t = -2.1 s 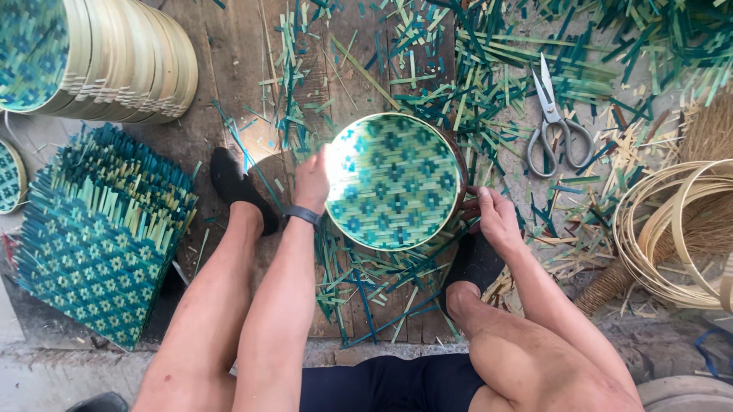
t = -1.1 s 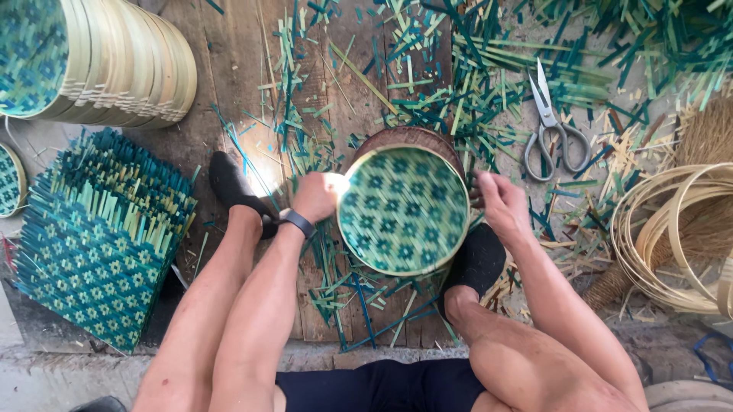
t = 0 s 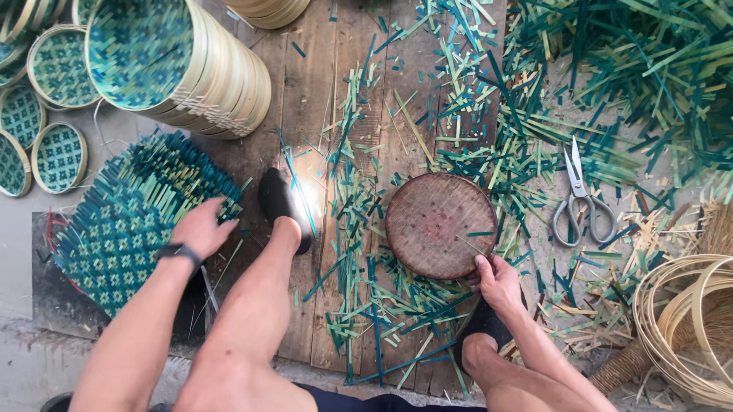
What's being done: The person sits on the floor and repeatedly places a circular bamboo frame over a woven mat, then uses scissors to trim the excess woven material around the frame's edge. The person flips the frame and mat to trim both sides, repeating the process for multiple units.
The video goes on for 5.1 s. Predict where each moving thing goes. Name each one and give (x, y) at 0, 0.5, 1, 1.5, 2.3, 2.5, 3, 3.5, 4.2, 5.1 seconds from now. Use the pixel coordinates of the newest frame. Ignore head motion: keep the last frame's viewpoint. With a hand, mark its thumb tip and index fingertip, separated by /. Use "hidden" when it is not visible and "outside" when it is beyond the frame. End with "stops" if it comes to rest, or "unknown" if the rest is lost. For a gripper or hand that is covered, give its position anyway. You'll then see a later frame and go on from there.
green patterned woven mat: (128, 235) (125, 257) (125, 269) (132, 262) (132, 257) (131, 253) (138, 223) (427, 210) (423, 204) (429, 215)
left hand: (234, 223)/(222, 198) (190, 281)/(182, 275) (224, 272)/(183, 248) (217, 276)/(189, 260) (208, 272)/(203, 269) (183, 270)/(184, 272) (160, 291)/(139, 293) (375, 226)/(366, 214) (365, 216)/(357, 215) (485, 253)/(497, 224)
right hand: (475, 257)/(470, 262) (472, 268)/(467, 262) (465, 257)/(461, 251) (464, 256)/(459, 247) (467, 253)/(460, 245) (465, 253)/(457, 246) (468, 248)/(459, 243) (495, 232)/(493, 224) (677, 275)/(704, 267) outside

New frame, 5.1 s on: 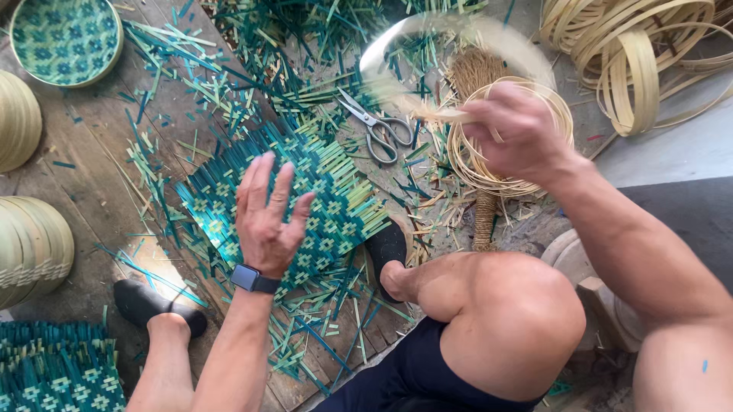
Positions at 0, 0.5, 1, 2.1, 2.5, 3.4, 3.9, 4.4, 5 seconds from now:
green patterned woven mat: (286, 206) (286, 206) (286, 206) (286, 206) (286, 206) (286, 206) (286, 206) (286, 206) (272, 186)
thin bamboo hoop: (456, 69) (315, 266) (257, 204) (254, 204) (284, 210) (288, 205) (293, 204) (290, 211) (283, 200)
left hand: (306, 197)/(288, 169) (153, 191)/(241, 213) (143, 219)/(181, 228) (165, 224)/(181, 237) (233, 238)/(225, 235) (243, 233)/(235, 230) (250, 235)/(240, 232) (251, 239)/(243, 239) (237, 166)/(241, 163)
right hand: (472, 128)/(466, 114) (237, 267)/(227, 249) (252, 90)/(233, 95) (303, 156)/(297, 146) (329, 179)/(317, 161) (327, 171)/(330, 163) (331, 174)/(335, 165) (323, 181)/(325, 171) (291, 259)/(272, 241)

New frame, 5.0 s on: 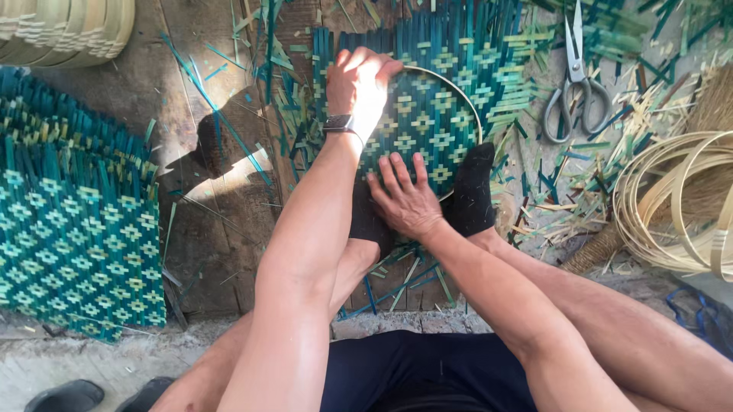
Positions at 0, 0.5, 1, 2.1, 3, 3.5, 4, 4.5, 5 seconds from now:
green patterned woven mat: (418, 114) (413, 119) (407, 141) (402, 144) (405, 151) (402, 152) (396, 129) (398, 163) (416, 139)
thin bamboo hoop: (415, 135) (407, 135) (403, 146) (404, 147) (409, 153) (403, 153) (396, 129) (398, 163) hidden
left hand: (392, 59)/(397, 59) (395, 60)/(395, 54) (393, 68)/(384, 72) (341, 114)/(337, 112) (337, 128)/(343, 147) (342, 131)/(338, 134) (309, 143)/(298, 135) (329, 137)/(333, 137) (307, 150)/(320, 150)
right hand: (377, 198)/(371, 170) (407, 117)/(405, 94) (441, 73)/(457, 67) (353, 91)/(382, 79) (349, 88)/(372, 67) (455, 90)/(457, 96) (620, 105)/(647, 93) (454, 163)/(469, 164) (523, 123)/(491, 132)

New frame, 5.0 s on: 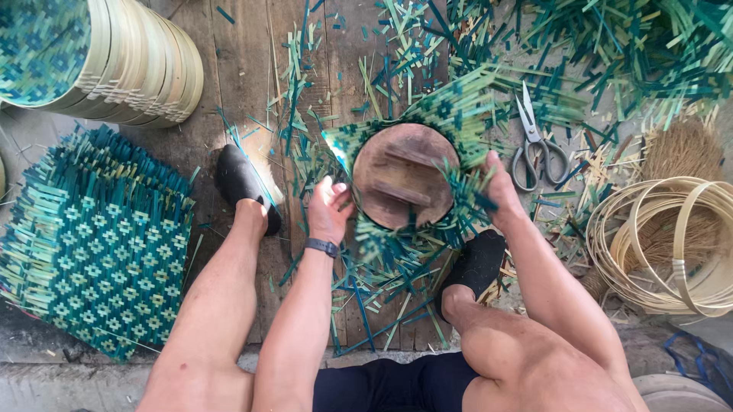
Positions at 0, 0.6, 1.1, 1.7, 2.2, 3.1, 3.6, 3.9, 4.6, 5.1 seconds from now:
round wooden mold: (405, 176) (412, 159) (417, 175) (410, 165) (413, 161) (412, 162) (417, 164) (416, 166) (416, 177) (414, 181)
green patterned woven mat: (412, 166) (419, 148) (426, 168) (418, 162) (419, 162) (411, 163) (417, 164) (416, 166) (416, 177) (414, 181)
gray-handled scissors: (533, 138) (533, 138) (533, 138) (535, 144) (496, 224) (480, 162) (469, 142) (477, 143) (486, 153) (469, 150)
left hand: (323, 179)/(334, 180) (309, 168)/(299, 163) (402, 175)/(372, 166) (431, 167)/(397, 143) (430, 157)/(396, 138) (441, 161)/(402, 136) (445, 170)/(414, 143) (444, 178)/(421, 149) (430, 207)/(437, 172) (417, 214)/(435, 185)
right hand: (497, 145)/(474, 157) (401, 203)/(417, 138) (411, 188)/(434, 145) (534, 178)/(554, 160) (481, 229)/(504, 228) (485, 179)/(516, 170) (491, 173)/(512, 152) (496, 160)/(508, 159) (511, 155)/(520, 148) (506, 155)/(511, 142)

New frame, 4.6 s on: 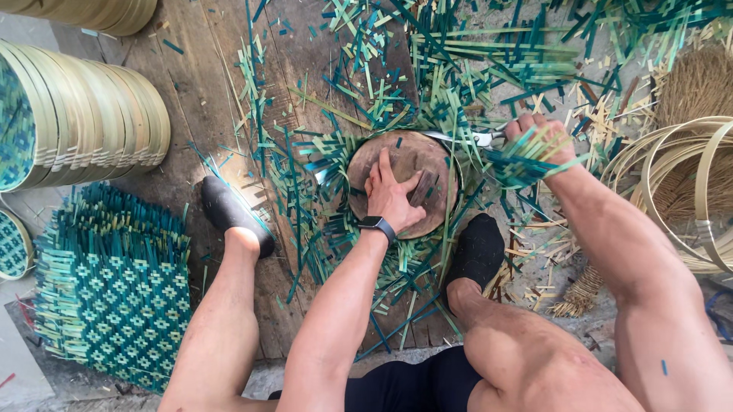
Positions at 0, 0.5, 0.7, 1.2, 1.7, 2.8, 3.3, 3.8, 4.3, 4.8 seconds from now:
gray-handled scissors: (479, 140) (460, 140) (441, 137) (449, 137) (460, 138) (448, 137) (437, 137) stops
left hand: (420, 213)/(422, 175) (408, 223)/(423, 189) (401, 224)/(420, 193) (394, 220)/(412, 168) (392, 211)/(420, 182) (411, 206)/(401, 161) (402, 214)/(413, 171) (402, 226)/(419, 187) (393, 227)/(416, 202) (394, 229)/(412, 213)
right hand: (504, 140)/(514, 130) (498, 141)/(502, 126) (485, 138)/(477, 122) (482, 141)/(487, 126) (488, 145)/(495, 130) (471, 154)/(494, 128) (465, 148)/(477, 123) (469, 149)/(475, 129) (470, 145)/(472, 131) (472, 138)/(473, 127)

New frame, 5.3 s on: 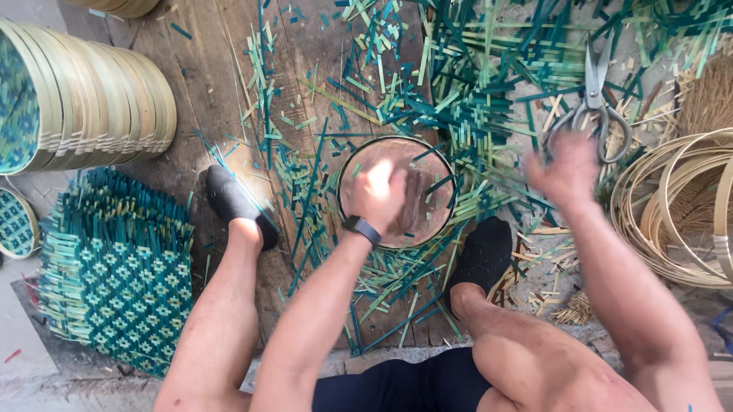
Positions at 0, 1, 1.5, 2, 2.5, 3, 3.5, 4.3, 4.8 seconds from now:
round wooden mold: (396, 192) (396, 192) (400, 180) (403, 172) (419, 193) (496, 203) (461, 217) (406, 178) (409, 178)
green patterned woven mat: hidden hidden hidden hidden (407, 170) (348, 180) hidden hidden hidden
thin bamboo hoop: (396, 192) (396, 192) (400, 180) (403, 173) (411, 182) (347, 181) hidden hidden hidden
green patterned woven mat: (118, 292) (118, 292) (118, 292) (118, 292) (118, 292) (118, 292) (118, 292) (103, 311) (84, 316)
left hand: (399, 178)/(394, 169) (350, 177)/(343, 173) (356, 210)/(353, 215) (377, 223)/(374, 221) (387, 226)/(368, 203) (334, 228)/(338, 224) (387, 152)/(377, 138) (206, 281)/(170, 256) (158, 301)/(153, 290)
right hand: (527, 150)/(553, 145) (507, 141)/(525, 132) (460, 191)/(464, 179) (458, 190)/(467, 186) (416, 194)/(424, 173) (521, 207)/(500, 176) (502, 212)/(476, 195) (444, 214)/(440, 219) (484, 208)/(480, 207)

